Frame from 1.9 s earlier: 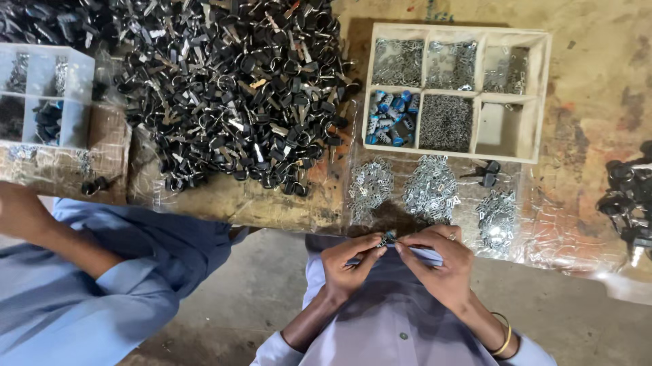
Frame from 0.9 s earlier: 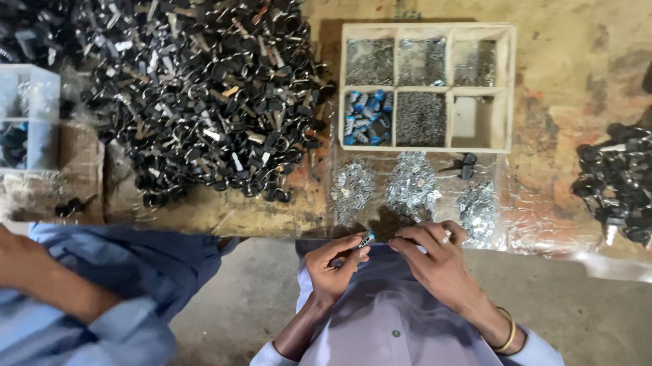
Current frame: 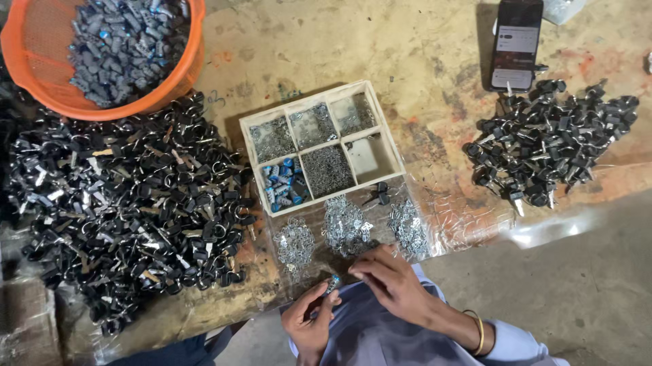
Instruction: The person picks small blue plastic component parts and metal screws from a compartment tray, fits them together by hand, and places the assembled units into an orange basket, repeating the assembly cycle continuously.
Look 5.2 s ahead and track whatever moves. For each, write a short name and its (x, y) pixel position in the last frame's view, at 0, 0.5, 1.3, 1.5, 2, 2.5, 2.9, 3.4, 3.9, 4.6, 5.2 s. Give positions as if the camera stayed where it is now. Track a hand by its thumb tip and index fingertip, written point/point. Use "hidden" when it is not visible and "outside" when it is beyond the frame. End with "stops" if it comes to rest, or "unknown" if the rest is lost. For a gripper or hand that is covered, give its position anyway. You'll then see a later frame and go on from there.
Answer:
blue-tipped metal lock cylinder: (332, 284) (340, 280) (355, 290) (348, 286) (343, 285) (344, 283) (344, 281) (346, 281) (320, 294) (348, 288) (350, 284)
left hand: (332, 294)/(324, 282) (340, 291)/(332, 281) (351, 300)/(345, 291) (348, 299)/(340, 288) (345, 298)/(336, 287) (345, 295)/(337, 284) (344, 293)/(336, 281) (346, 294)/(338, 284) (323, 306)/(314, 297) (349, 296)/(342, 285) (350, 295)/(341, 284)
right hand: (358, 275)/(353, 268) (357, 284)/(356, 274) (366, 301)/(370, 291) (375, 291)/(390, 288) (370, 291)/(364, 275) (369, 285)/(360, 269) (362, 297)/(361, 293) (354, 288)/(356, 277) (333, 302)/(321, 285) (374, 289)/(352, 279) (359, 291)/(354, 284)

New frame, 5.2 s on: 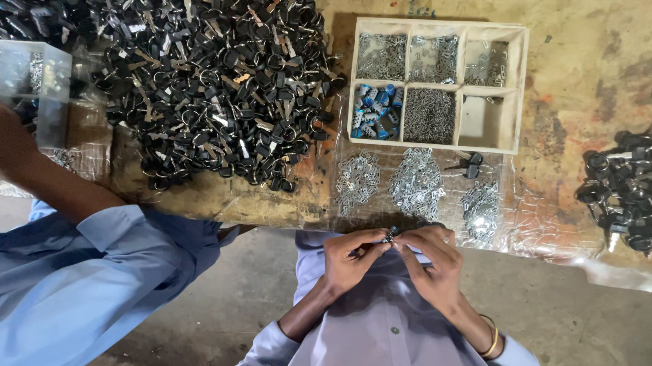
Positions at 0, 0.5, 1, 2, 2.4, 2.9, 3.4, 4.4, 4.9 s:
blue-tipped metal lock cylinder: (389, 236) (403, 245) (404, 255) (388, 235) (397, 233) (386, 229) (388, 228) (389, 254) (382, 238)
black-headed keys on a ring: (471, 166) (471, 166) (471, 166) (471, 166) (471, 166) (471, 166) (471, 166) (472, 159) (434, 228)
left hand: (384, 246)/(381, 232) (391, 255)/(392, 248) (392, 263)/(394, 252) (384, 243)/(383, 228) (386, 245)/(388, 235) (381, 240)/(377, 226) (384, 239)/(379, 226) (388, 257)/(389, 245) (380, 239)/(378, 230)
right hand: (400, 247)/(400, 238) (407, 261)/(409, 252) (438, 247)/(442, 231) (404, 247)/(400, 227) (402, 249)/(405, 237) (428, 261)/(423, 245) (398, 235)/(404, 228) (451, 188)/(459, 170) (427, 234)/(427, 220)

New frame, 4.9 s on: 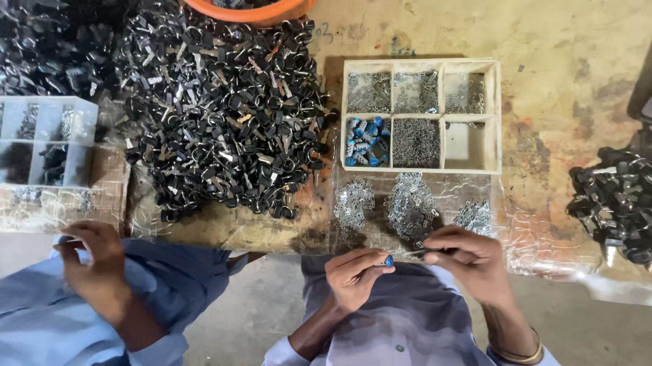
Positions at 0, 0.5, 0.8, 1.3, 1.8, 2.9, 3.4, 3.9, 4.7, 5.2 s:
blue-tipped metal lock cylinder: (386, 261) (387, 261) (393, 288) hidden hidden hidden hidden hidden hidden hidden
black-headed keys on a ring: (436, 250) (426, 259) (431, 283) hidden hidden hidden hidden hidden hidden hidden
black-headed keys on a ring: hidden hidden hidden hidden (633, 203) hidden (462, 178) (462, 178) (462, 178) hidden
left hand: (385, 263)/(382, 254) (384, 261)/(381, 253) (396, 288)/(389, 272) (396, 288)/(396, 270) (372, 146)/(364, 136) (402, 148)/(406, 133) (404, 141)/(405, 125) (404, 149)/(402, 135) stops
right hand: (430, 257)/(429, 243) (413, 265)/(411, 251) (413, 295)/(414, 288) (609, 183)/(619, 178) (612, 189)/(625, 182) (436, 154)/(438, 145) (429, 130)/(434, 120) (415, 141)/(409, 132) (428, 139)/(421, 124) (426, 142)/(424, 133)

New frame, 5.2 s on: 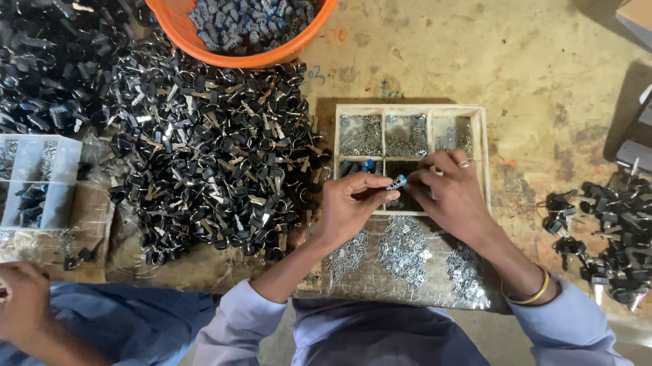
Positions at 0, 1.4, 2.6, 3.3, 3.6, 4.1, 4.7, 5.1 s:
right hand: (412, 190)/(410, 181) (405, 188)/(400, 180) (410, 189)/(412, 175) (405, 190)/(403, 181) (405, 193)/(402, 184) (407, 186)/(403, 178) (418, 178)/(422, 173) (408, 182)/(407, 175)

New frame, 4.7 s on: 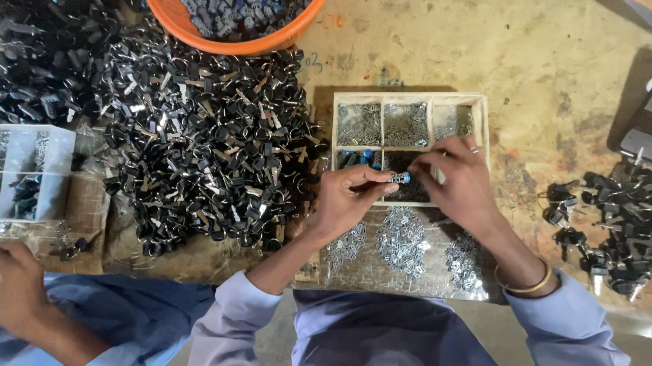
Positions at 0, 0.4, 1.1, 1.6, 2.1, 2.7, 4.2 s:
blue-tipped metal lock cylinder: (399, 178) (400, 181) (395, 183) (399, 182) (400, 181) (400, 182) (371, 263)
left hand: (390, 186)/(391, 176) (387, 187)/(389, 178) (391, 189)/(390, 179) (390, 190)/(388, 179) (389, 190)/(388, 179) (390, 190)/(389, 180) (363, 273)/(358, 263)
right hand: (415, 171)/(419, 166) (405, 175)/(404, 168) (406, 184)/(401, 174) (414, 180)/(408, 169) (416, 183)/(404, 166) (407, 177)/(405, 169) (435, 290)/(451, 274)

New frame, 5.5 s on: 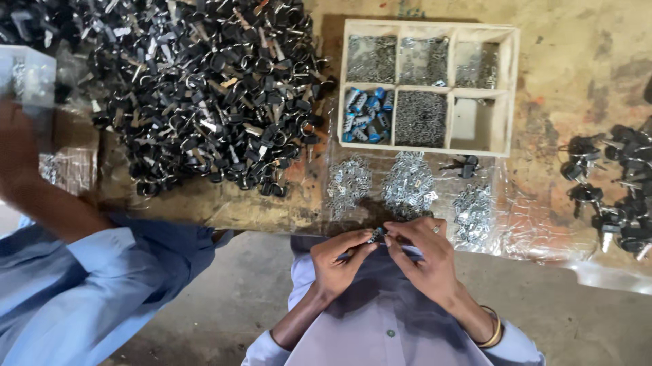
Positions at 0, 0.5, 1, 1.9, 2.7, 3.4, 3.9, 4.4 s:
blue-tipped metal lock cylinder: (376, 236) (348, 233) (359, 233) (340, 230) (365, 231) (361, 229) (364, 230) (366, 230)
left hand: (371, 246)/(366, 234) (345, 244)/(340, 234) (356, 243)/(351, 231) (338, 241)/(333, 231) (362, 243)/(358, 230) stops
right hand: (390, 243)/(390, 225) (367, 240)/(360, 216) (392, 241)/(394, 232) (361, 241)/(358, 219) (386, 236)/(374, 224) (389, 237)/(384, 226) (375, 237)/(377, 225) (372, 239)/(376, 225)

